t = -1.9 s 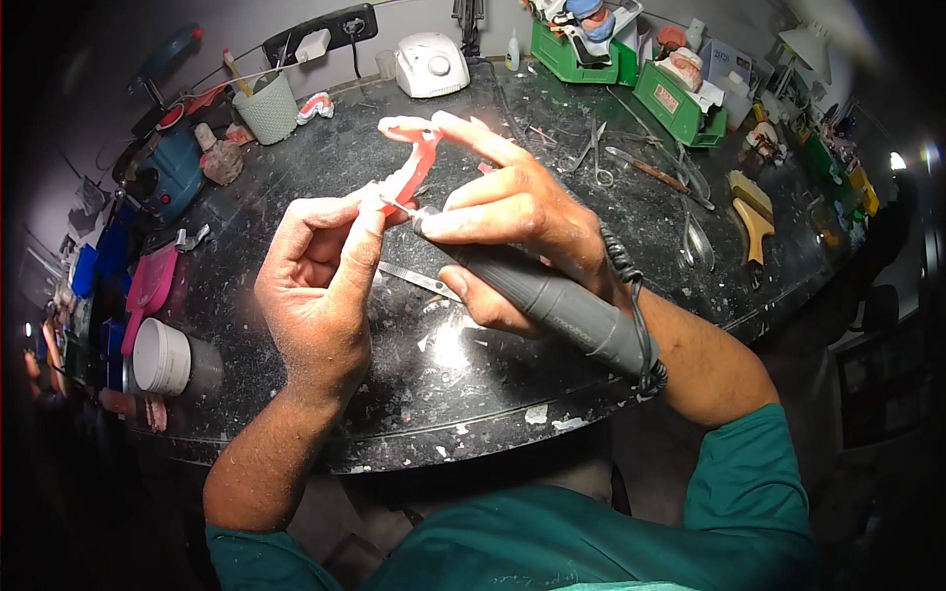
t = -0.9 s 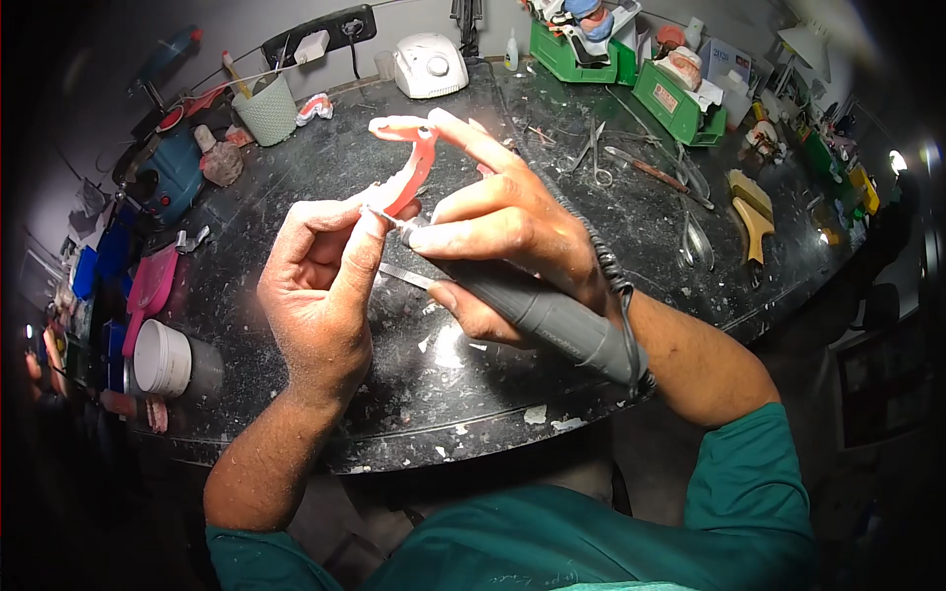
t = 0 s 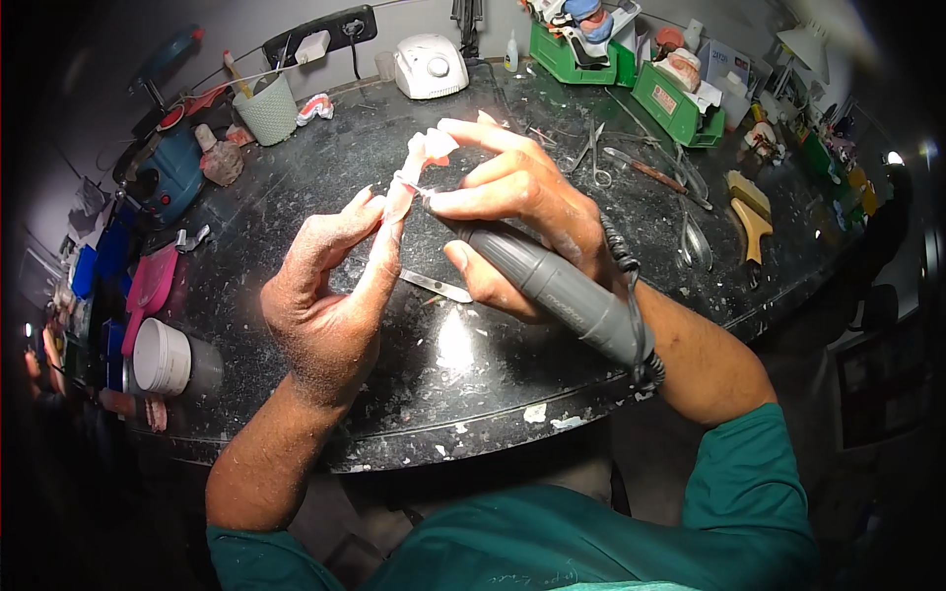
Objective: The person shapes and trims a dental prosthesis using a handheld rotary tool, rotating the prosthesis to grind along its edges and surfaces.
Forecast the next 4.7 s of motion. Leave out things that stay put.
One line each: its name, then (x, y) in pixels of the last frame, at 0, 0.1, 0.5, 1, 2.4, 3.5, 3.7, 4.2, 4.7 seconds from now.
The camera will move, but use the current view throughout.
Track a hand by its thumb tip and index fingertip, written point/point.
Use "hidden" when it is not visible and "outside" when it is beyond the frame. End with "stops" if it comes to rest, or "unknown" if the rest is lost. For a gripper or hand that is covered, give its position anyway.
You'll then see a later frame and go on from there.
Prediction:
pink denture: (414, 164) (414, 162) (415, 165) (413, 161) (421, 159) (433, 187) (445, 205) (454, 206) (402, 183)
gray handheld rotary tool: (544, 281) (551, 277) (547, 274) (545, 289) (537, 299) (540, 252) (537, 263) (564, 227) (578, 195)
left hand: (391, 233)/(381, 202) (391, 233)/(381, 202) (391, 233)/(385, 209) (381, 227)/(365, 205) (379, 222)/(365, 206) (389, 220)/(383, 192) (416, 223)/(406, 203) (415, 224)/(430, 194) (374, 199)/(390, 168)
right hand: (466, 236)/(446, 192) (464, 233)/(446, 190) (470, 231)/(450, 184) (459, 257)/(434, 216) (448, 271)/(436, 230) (469, 209)/(470, 176) (469, 207)/(471, 185) (477, 191)/(485, 150) (474, 177)/(484, 124)

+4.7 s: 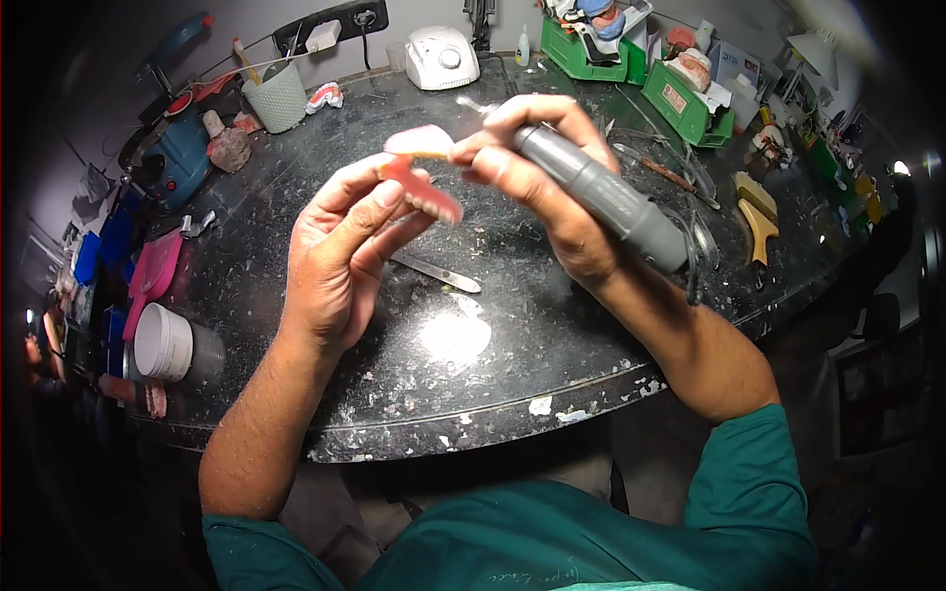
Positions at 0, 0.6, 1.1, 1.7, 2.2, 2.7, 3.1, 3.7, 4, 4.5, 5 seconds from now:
pink denture: (414, 171) (430, 171) (409, 169) (400, 170) (400, 170) (433, 189) (458, 175) (434, 150) stops
gray handheld rotary tool: (590, 188) (581, 217) (604, 221) (551, 266) (550, 269) (589, 211) (594, 211) (541, 277) (543, 281) (545, 285) (540, 291)
left hand: (386, 186)/(402, 157) (409, 213)/(390, 152) (394, 200)/(390, 164) (376, 193)/(377, 179) (377, 192)/(376, 178) (409, 197)/(413, 171) (402, 197)/(396, 180) (387, 197)/(373, 187) (397, 207)/(376, 192) stops
right hand: (487, 167)/(498, 115) (474, 181)/(486, 125) (506, 179)/(498, 114) (468, 225)/(452, 179) (463, 229)/(452, 185) (476, 174)/(492, 124) (488, 167)/(503, 108) (465, 230)/(448, 190) (464, 234)/(449, 193) (453, 247)/(442, 198) (450, 249)/(439, 210)

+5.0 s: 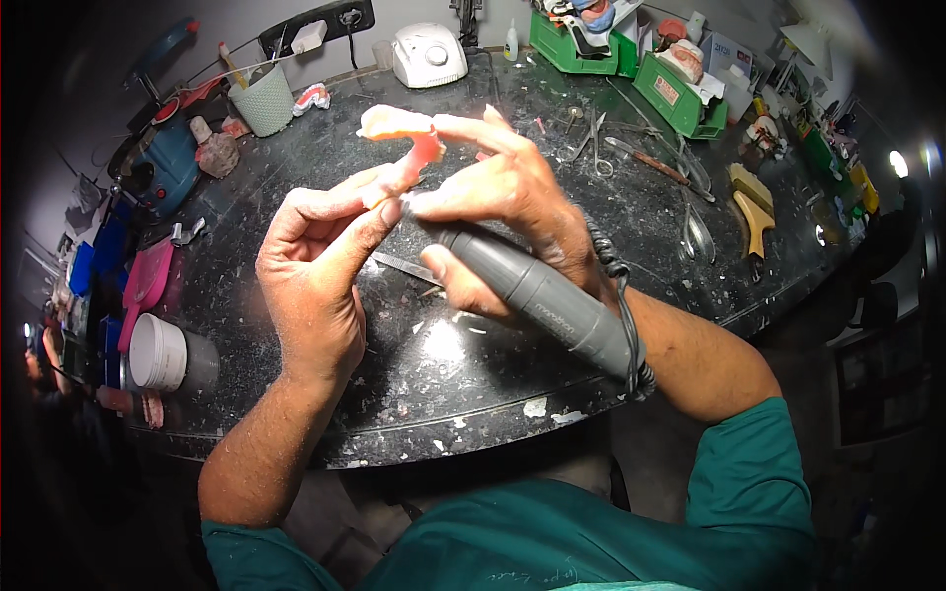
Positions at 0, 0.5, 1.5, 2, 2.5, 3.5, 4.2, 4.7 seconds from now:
left hand: (387, 214)/(364, 199) (385, 213)/(363, 196) (379, 210)/(359, 196) (370, 204)/(360, 193) unknown
right hand: (439, 251)/(425, 211) (439, 252)/(423, 212) (459, 234)/(438, 193) (458, 235)/(435, 200) (458, 232)/(435, 195) (450, 247)/(431, 202) (440, 255)/(417, 204) (437, 254)/(418, 210)

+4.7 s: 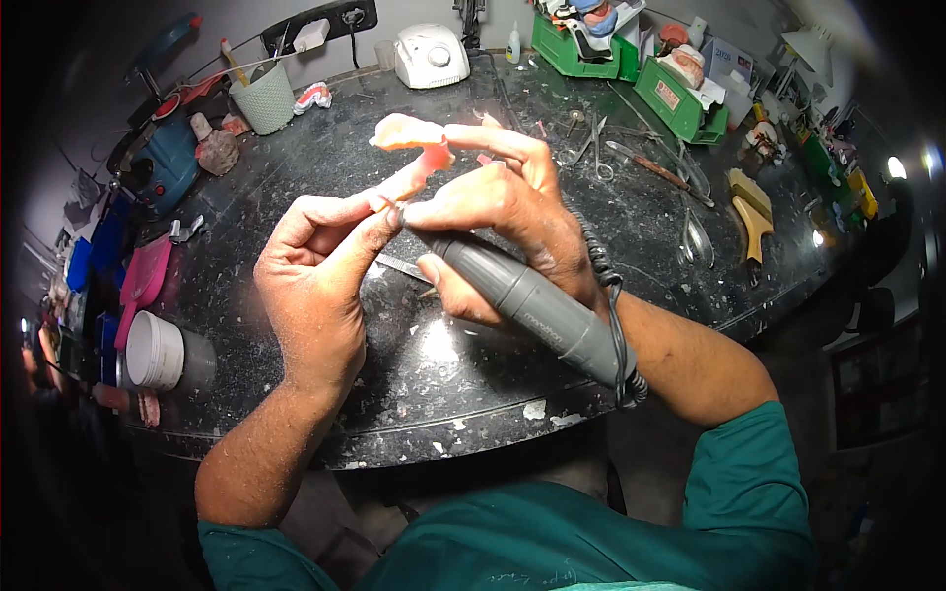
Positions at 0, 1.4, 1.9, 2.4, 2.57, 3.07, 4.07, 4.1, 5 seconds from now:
pink denture: (423, 157) (425, 153) (428, 154) (425, 153) (423, 155) (423, 154) (422, 150) (421, 150) (385, 172)
gray handheld rotary tool: (526, 297) (537, 293) (531, 298) (531, 299) (524, 308) (526, 305) (538, 295) (537, 298) (562, 278)
left hand: (385, 216)/(371, 201) (383, 209)/(373, 194) (385, 217)/(370, 201) (385, 214)/(372, 197) (382, 216)/(368, 199) (383, 215)/(370, 198) (378, 211)/(373, 198) (378, 210)/(372, 197) (401, 213)/(400, 147)
right hand: (439, 257)/(422, 212) (455, 244)/(436, 202) (449, 251)/(427, 216) (443, 256)/(425, 218) (450, 260)/(422, 227) (446, 258)/(424, 222) (467, 246)/(434, 211) (459, 251)/(437, 210) (458, 226)/(459, 189)

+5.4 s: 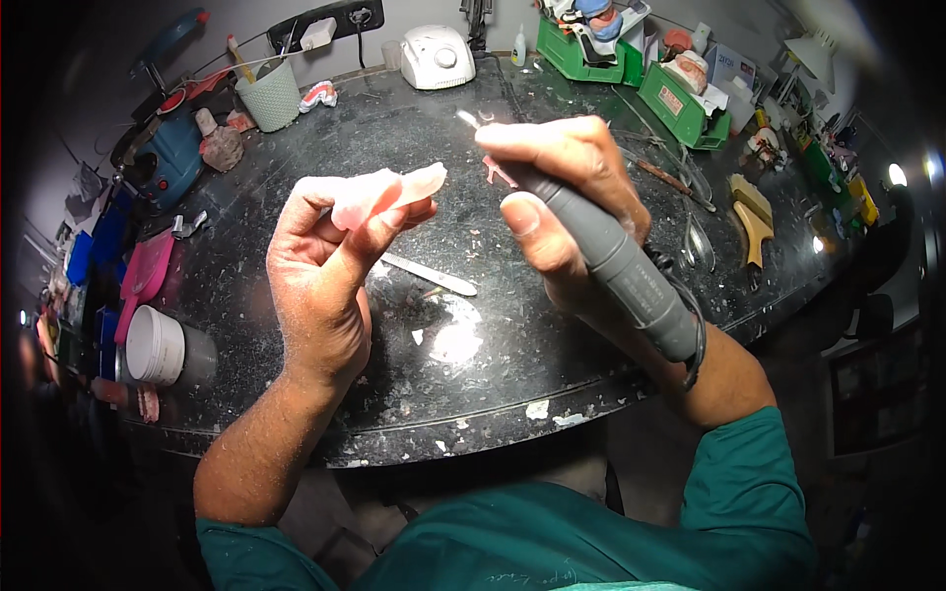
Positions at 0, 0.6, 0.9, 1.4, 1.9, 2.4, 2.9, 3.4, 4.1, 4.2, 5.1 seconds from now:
pink denture: (377, 194) (374, 183) (369, 186) (364, 190) (358, 190) (360, 189) (358, 188) (358, 183) (358, 185) (363, 183) (369, 182)
gray handheld rotary tool: (606, 250) (569, 302) (573, 303) (577, 300) (565, 304) (565, 302) (560, 306) (547, 314) (542, 312) (550, 304) (557, 304)
left hand: (386, 212)/(375, 188) (381, 210)/(362, 193) (379, 210)/(361, 175) (375, 206)/(367, 166) (371, 206)/(367, 143) (373, 203)/(368, 171) (375, 207)/(345, 146) (376, 203)/(347, 147) (382, 200)/(369, 194) (381, 200)/(367, 196) (383, 212)/(356, 210)
right hand: (496, 209)/(499, 135) (474, 248)/(472, 209) (474, 249)/(476, 208) (483, 241)/(492, 200) (474, 249)/(478, 214) (469, 254)/(472, 207) (466, 252)/(469, 210) (460, 257)/(450, 216) (459, 253)/(449, 215) (461, 250)/(457, 209) (464, 257)/(461, 216)

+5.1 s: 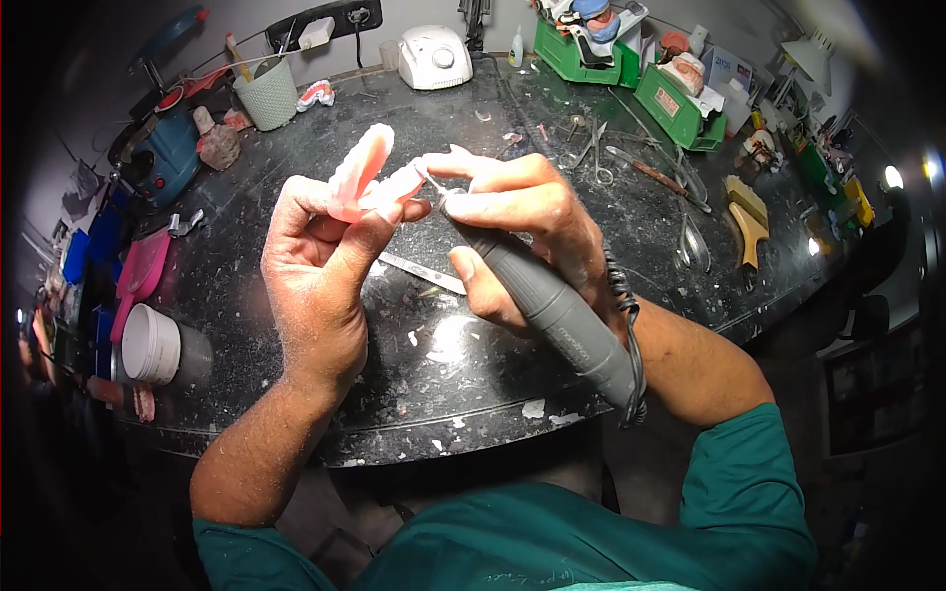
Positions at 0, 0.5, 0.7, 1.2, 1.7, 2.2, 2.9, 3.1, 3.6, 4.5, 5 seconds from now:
pink denture: (364, 182) (366, 185) (361, 185) (364, 184) (367, 184) (364, 186) (354, 181) (355, 182) (375, 183) (379, 186) (381, 194)
left hand: (377, 212)/(351, 210) (379, 211)/(349, 201) (379, 213)/(350, 201) (378, 215)/(349, 215) (379, 210)/(349, 207) (381, 217)/(351, 217) (375, 203)/(353, 149) (374, 196)/(366, 187) (389, 212)/(363, 211) (393, 224)/(360, 215) (393, 225)/(362, 210)
right hand: (458, 256)/(454, 215) (465, 249)/(460, 209) (463, 250)/(460, 210) (461, 256)/(453, 218) (453, 255)/(452, 210) (447, 266)/(437, 224) (451, 252)/(451, 195) (454, 252)/(445, 200) (447, 256)/(439, 202) (436, 277)/(430, 229) (440, 271)/(430, 218)

